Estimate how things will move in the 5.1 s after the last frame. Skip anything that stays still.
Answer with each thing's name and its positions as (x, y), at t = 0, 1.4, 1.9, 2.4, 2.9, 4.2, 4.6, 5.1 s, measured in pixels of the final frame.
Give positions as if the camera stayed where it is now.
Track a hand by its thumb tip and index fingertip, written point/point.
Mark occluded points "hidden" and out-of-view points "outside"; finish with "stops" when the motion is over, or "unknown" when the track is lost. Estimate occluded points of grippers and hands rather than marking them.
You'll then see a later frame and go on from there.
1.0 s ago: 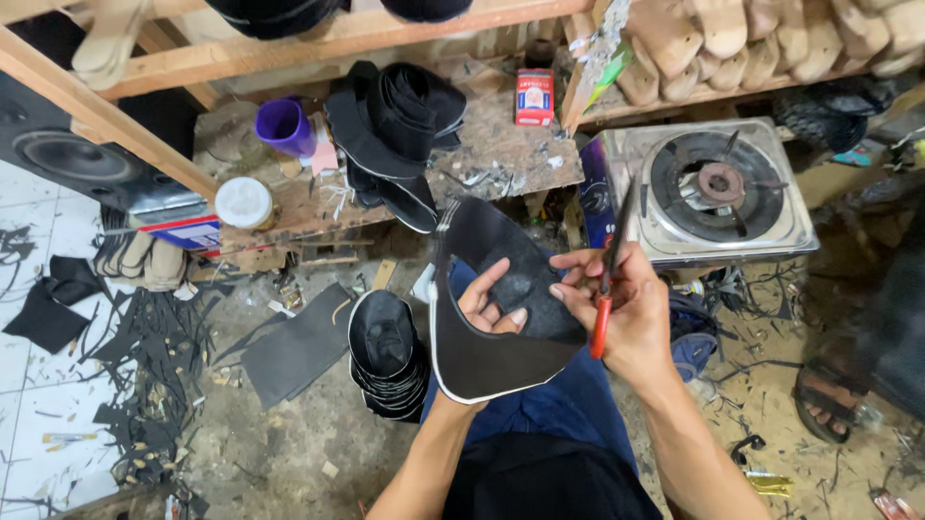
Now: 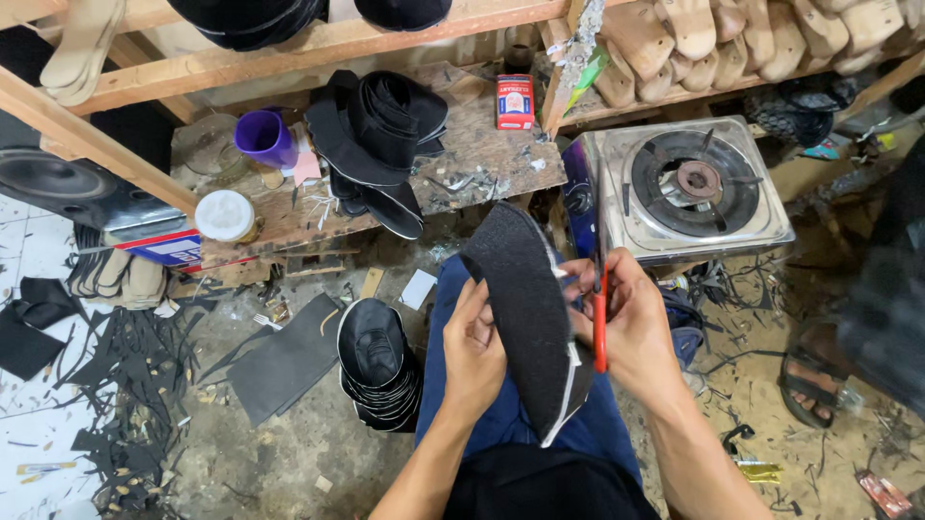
red-handled scissors: (600, 289) (643, 245) (615, 283) (607, 279) (593, 287) (592, 299) (583, 291) (575, 286)
black shoe upper with white edge: (528, 318) (517, 303) (489, 297) (472, 312) (518, 287) (523, 307) (481, 304) (517, 340)
left hand: (512, 318)/(502, 280) (514, 298)/(492, 240) (501, 292)/(480, 236) (441, 267)/(466, 258) (481, 293)/(451, 236) (468, 277)/(469, 260) (479, 272)/(449, 233) (508, 301)/(498, 308)
right hand: (554, 310)/(586, 284) (598, 279)/(608, 261) (600, 328)/(641, 274) (595, 323)/(627, 260) (578, 326)/(608, 265) (578, 317)/(612, 297) (565, 320)/(600, 287) (579, 307)/(607, 291)

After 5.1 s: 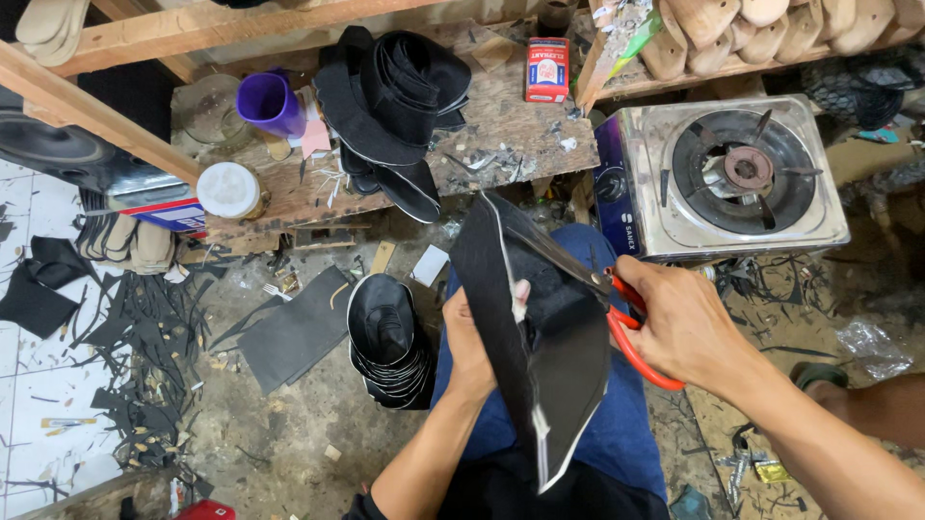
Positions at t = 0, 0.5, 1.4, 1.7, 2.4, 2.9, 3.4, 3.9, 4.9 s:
red-handled scissors: (601, 286) (602, 299) (610, 266) (609, 271) (667, 282) (744, 211) (644, 258) (649, 260) (640, 251)
black shoe upper with white edge: (532, 332) (511, 353) (459, 279) (477, 287) (576, 283) (606, 233) outside outside outside
nested stack of black shoe uppers: (393, 92) (393, 92) (393, 92) (393, 92) (393, 92) (393, 92) (393, 92) (393, 92) (419, 83)
left hand: (526, 293)/(514, 299) (522, 294)/(498, 249) (528, 312)/(511, 234) (529, 312)/(509, 235) (482, 268)/(492, 233) (524, 345)/(515, 328) outside/(429, 0) (411, 36)/(403, 0) (367, 101)/(370, 94)
right hand: (604, 309)/(636, 294) (597, 320)/(630, 317) (589, 296)/(641, 244) (588, 298)/(641, 263) (646, 369)/(621, 259) (659, 233)/(689, 216) (594, 265)/(607, 260) (601, 263)/(611, 259) (591, 259)/(604, 255)

